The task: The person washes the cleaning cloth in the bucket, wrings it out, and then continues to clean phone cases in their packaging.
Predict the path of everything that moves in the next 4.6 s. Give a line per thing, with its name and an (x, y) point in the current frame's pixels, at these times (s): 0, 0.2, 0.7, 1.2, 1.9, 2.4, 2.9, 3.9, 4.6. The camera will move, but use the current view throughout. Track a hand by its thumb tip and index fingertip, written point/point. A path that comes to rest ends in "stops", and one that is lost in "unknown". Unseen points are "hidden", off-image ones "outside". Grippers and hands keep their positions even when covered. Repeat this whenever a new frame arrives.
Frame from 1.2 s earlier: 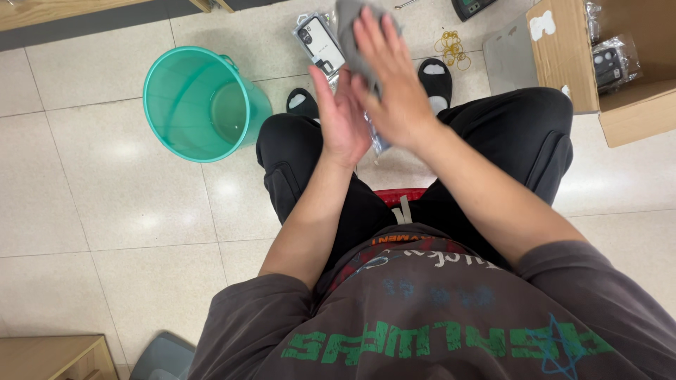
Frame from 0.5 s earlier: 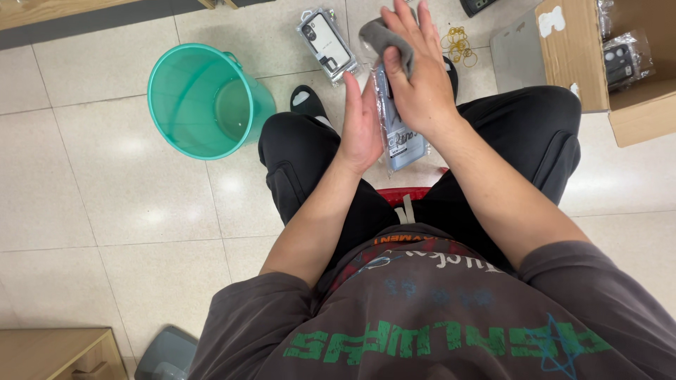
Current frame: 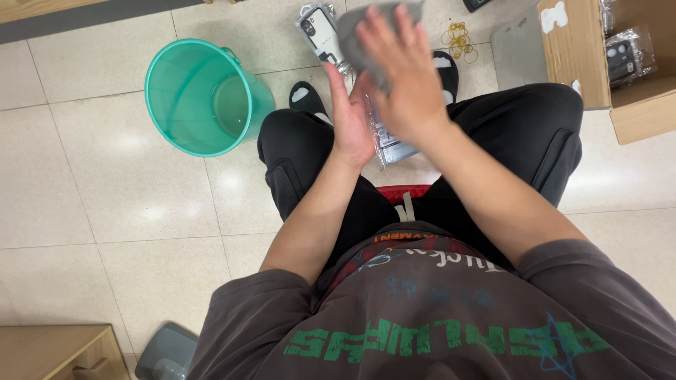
gray cleaning cloth: (370, 38) (389, 29) (360, 50) (353, 92) (430, 28) (366, 104) (347, 120) (335, 130) (409, 19)
light blue phone case in clear plastic packaging: (382, 121) (394, 107) (379, 150) (372, 68) (374, 86) (351, 73) (349, 74) (330, 73) (380, 103)
left hand: (329, 73)/(380, 48) (340, 73)/(388, 46) (322, 72)/(382, 42) (307, 72)/(350, 35) (341, 65)/(381, 56) (309, 64)/(365, 32) (300, 75)/(363, 43) (270, 75)/(323, 29) (334, 61)/(368, 37)
right hand: (363, 81)/(359, 36) (391, 46)/(395, 8) (350, 100)/(350, 42) (341, 136)/(345, 84) (411, 49)/(410, 24) (357, 153)/(362, 96) (337, 172)/(328, 121) (332, 187)/(312, 138) (399, 31)/(388, 59)

